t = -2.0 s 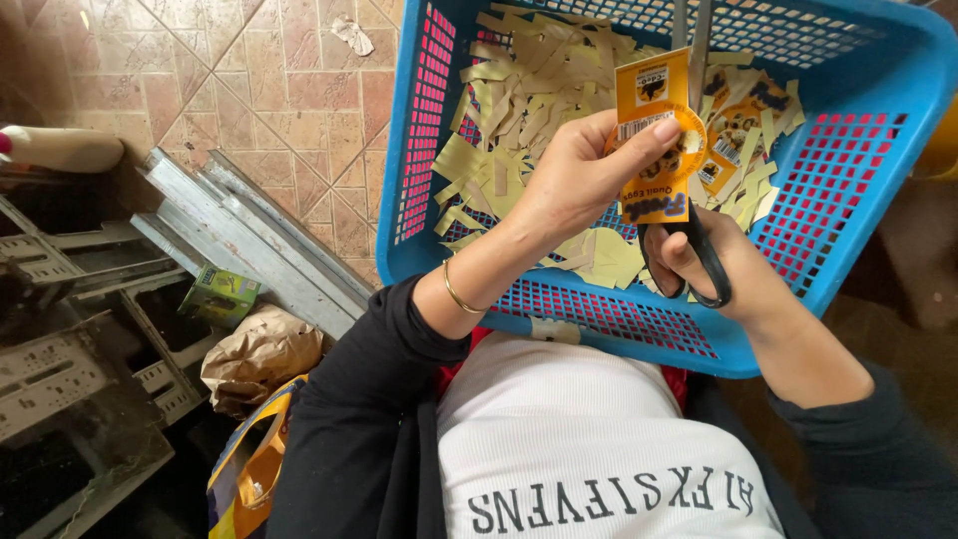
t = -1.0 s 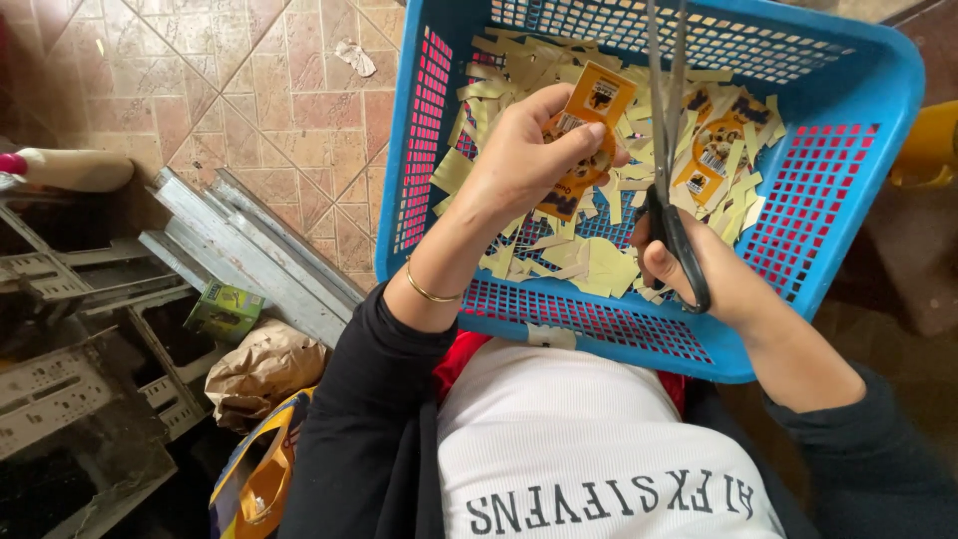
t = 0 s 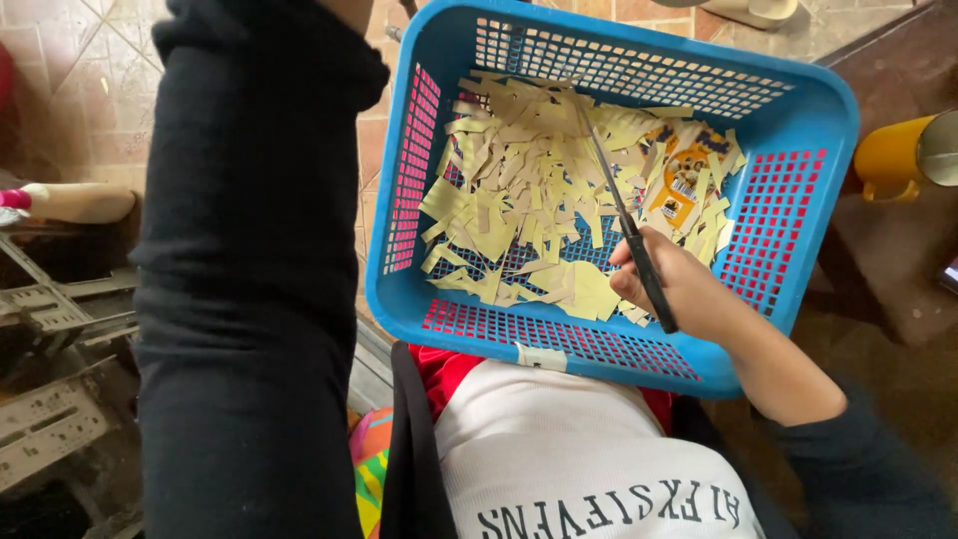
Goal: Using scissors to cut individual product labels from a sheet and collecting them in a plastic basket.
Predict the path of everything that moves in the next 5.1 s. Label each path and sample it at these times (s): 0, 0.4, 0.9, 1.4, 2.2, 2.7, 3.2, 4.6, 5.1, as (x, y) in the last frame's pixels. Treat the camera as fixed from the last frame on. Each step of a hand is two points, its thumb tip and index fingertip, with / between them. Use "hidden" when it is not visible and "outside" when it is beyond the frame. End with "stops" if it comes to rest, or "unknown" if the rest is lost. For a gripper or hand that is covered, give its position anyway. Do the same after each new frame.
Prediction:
black-handled scissors: (623, 214) (629, 214) (717, 160) (713, 167) (631, 209) (617, 212) stops
orange quail egg label: (686, 177) (686, 177) (686, 177) (688, 155) (545, 92) (558, 106) stops
left hand: (551, 35)/outside (611, 18)/outside (656, 133)/(662, 104) (668, 185)/(665, 123) (559, 129)/(568, 135) (571, 141)/(582, 138) (593, 159)/(583, 155) (583, 156)/(582, 163) (581, 156)/(583, 160)
right hand: (605, 277)/(616, 264) (609, 273)/(622, 261) (674, 223)/(687, 218) (666, 230)/(684, 218) (627, 281)/(610, 272) (617, 288)/(598, 278) (617, 281)/(595, 274) (618, 283)/(603, 283) (621, 278)/(616, 293)

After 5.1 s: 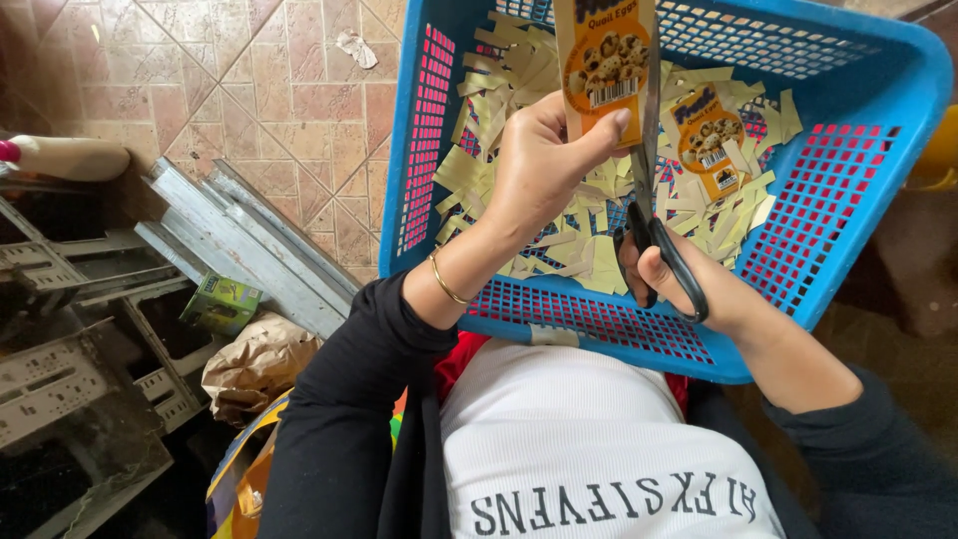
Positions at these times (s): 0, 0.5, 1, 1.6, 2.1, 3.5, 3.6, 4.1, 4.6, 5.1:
orange quail egg label: (606, 64) (604, 64) (602, 66) (603, 68) (604, 69) (604, 99) (602, 99) (601, 97) (599, 96) (613, 106)
left hand: (619, 120)/(618, 126) (617, 119)/(617, 123) (619, 121)/(619, 122) (621, 125)/(621, 122) (623, 124)/(623, 120) (615, 109)/(614, 108) (614, 109)/(613, 110) (615, 109)/(616, 105) (607, 105)/(613, 111) (620, 114)/(622, 140)

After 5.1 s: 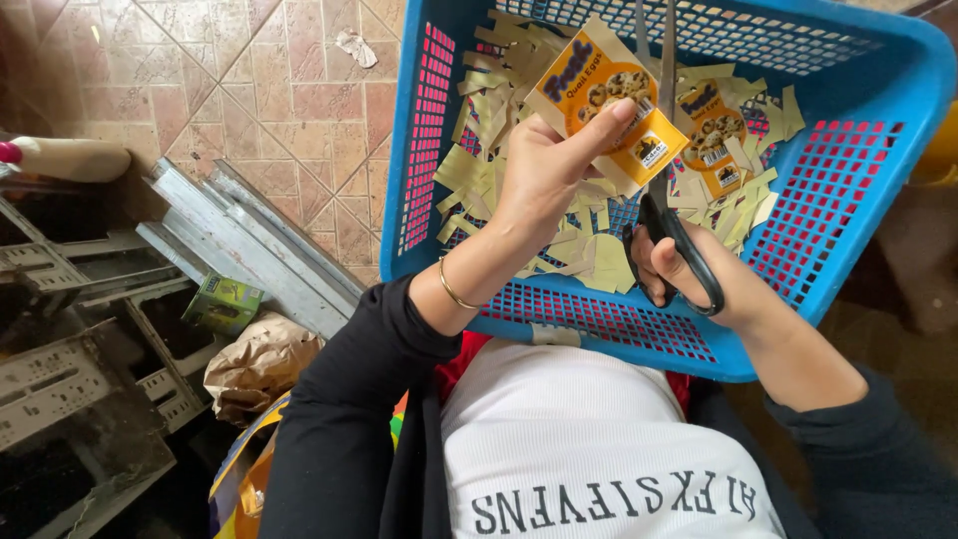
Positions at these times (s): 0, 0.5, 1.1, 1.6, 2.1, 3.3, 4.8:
left hand: (620, 114)/(622, 140) (623, 116)/(623, 143) (618, 112)/(621, 125) (613, 114)/(615, 109) (610, 113)/(608, 109) (607, 130)/(607, 117) (609, 132)/(612, 129)

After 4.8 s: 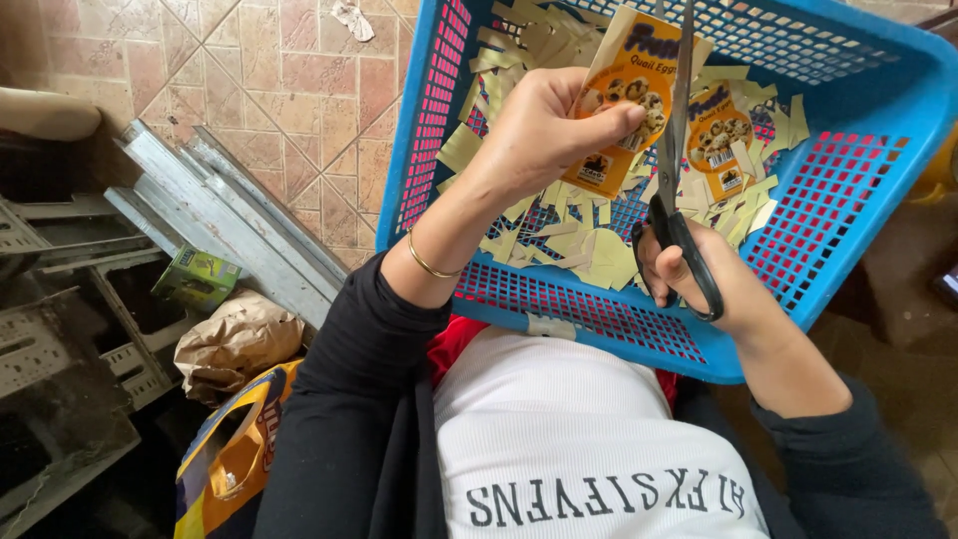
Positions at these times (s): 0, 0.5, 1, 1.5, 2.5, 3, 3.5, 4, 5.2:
orange quail egg label: (629, 105) (630, 103) (623, 103) (619, 106) (626, 118) (620, 132) (640, 141) stops
left hand: (633, 121)/(634, 118) (633, 119)/(633, 117) (625, 120)/(624, 121) (619, 124)/(617, 122) (631, 137)/(629, 136) (644, 122)/(646, 102) (652, 123)/(655, 116) stops

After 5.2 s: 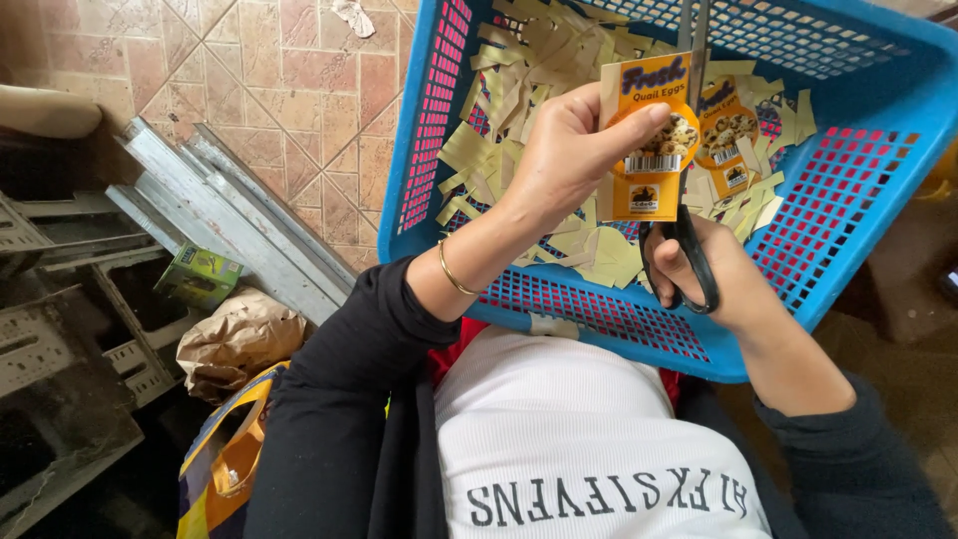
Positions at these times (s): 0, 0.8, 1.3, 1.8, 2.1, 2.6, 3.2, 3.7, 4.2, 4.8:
black-handled scissors: (683, 180) (733, 156) (796, 145) (682, 160) (655, 170) (670, 170) (661, 178) stops
orange quail egg label: (650, 136) (634, 244) (675, 177) (620, 66) (614, 31) (609, 33) (624, 41) stops
left hand: (655, 118)/(654, 118) (658, 196)/(656, 199) (668, 246)/(656, 225) (630, 106)/(636, 90) (613, 81)/(615, 49) (614, 75)/(617, 66) (627, 82)/(632, 71) (629, 86)/(636, 80) stops
right hand: (660, 248)/(658, 262) (682, 232)/(679, 221) (717, 197)/(720, 181) (654, 233)/(650, 238) (636, 245)/(635, 226) (651, 249)/(649, 233) (658, 263)/(645, 258) (665, 258)/(648, 260) stops

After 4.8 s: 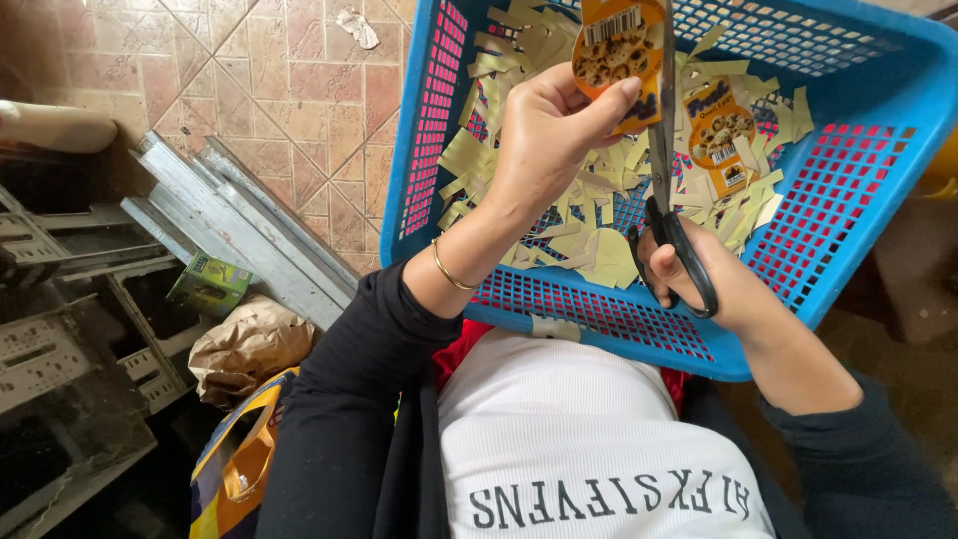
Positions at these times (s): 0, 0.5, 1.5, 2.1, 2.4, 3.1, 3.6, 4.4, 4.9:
orange quail egg label: (620, 54) (618, 55) (620, 55) (632, 83) (634, 85) (636, 85) (633, 84) (627, 79) (620, 77)
left hand: (625, 92)/(629, 89) (628, 92)/(630, 89) (628, 83)/(631, 72) (644, 104)/(643, 109) (646, 105)/(648, 113) (648, 108)/(652, 112) (644, 107)/(649, 109) (636, 103)/(638, 102) (628, 100)/(629, 96)
right hand: (659, 259)/(655, 267) (656, 258)/(655, 267) (659, 261)/(657, 270) (677, 257)/(664, 271) (680, 252)/(666, 268) (678, 248)/(662, 263) (677, 248)/(663, 265) (668, 249)/(665, 265) (662, 254)/(663, 263)

